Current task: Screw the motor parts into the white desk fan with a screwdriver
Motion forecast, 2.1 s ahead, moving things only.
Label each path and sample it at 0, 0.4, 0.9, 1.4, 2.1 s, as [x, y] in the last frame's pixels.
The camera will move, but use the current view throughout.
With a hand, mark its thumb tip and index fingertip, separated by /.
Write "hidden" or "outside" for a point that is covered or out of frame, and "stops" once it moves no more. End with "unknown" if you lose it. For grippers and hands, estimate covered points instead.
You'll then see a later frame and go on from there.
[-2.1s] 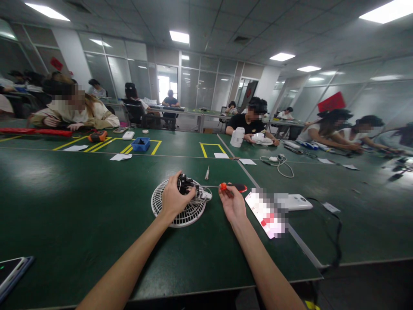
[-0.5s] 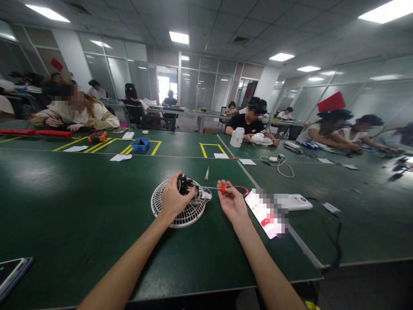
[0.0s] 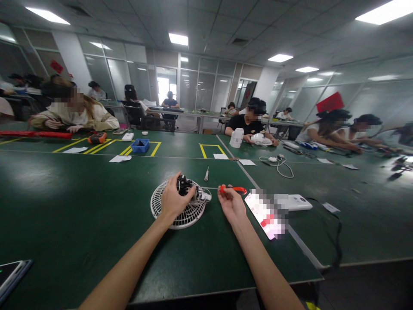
red and black screwdriver: [224, 189] [225, 188] [224, 189] [224, 190] [229, 198]

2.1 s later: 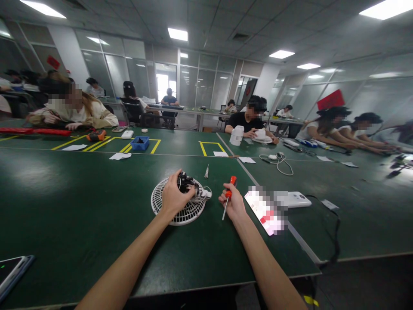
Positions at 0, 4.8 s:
white desk fan grille with motor: [180, 198] [26, 209]
red and black screwdriver: [228, 195] [219, 193]
right hand: [222, 182]/[228, 187] [214, 192]/[209, 186]

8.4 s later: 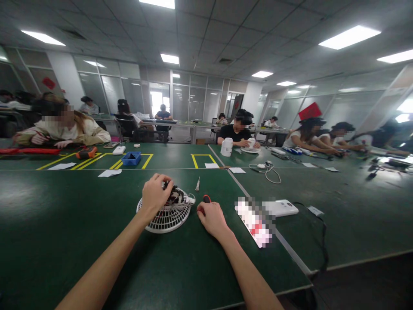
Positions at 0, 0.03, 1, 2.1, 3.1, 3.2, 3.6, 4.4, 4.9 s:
left hand: [170, 180]/[170, 182] [169, 180]/[169, 182] [183, 207]/[183, 192] [184, 216]/[186, 217] [182, 214]/[182, 217] [182, 214]/[182, 216] [181, 212]/[181, 214] stops
right hand: [200, 212]/[196, 212] [200, 212]/[196, 212] [197, 203]/[196, 202] [187, 214]/[187, 213] [207, 201]/[212, 196] [206, 197]/[212, 191] [213, 191]/[220, 190] [215, 190]/[225, 191] [214, 190]/[225, 192]

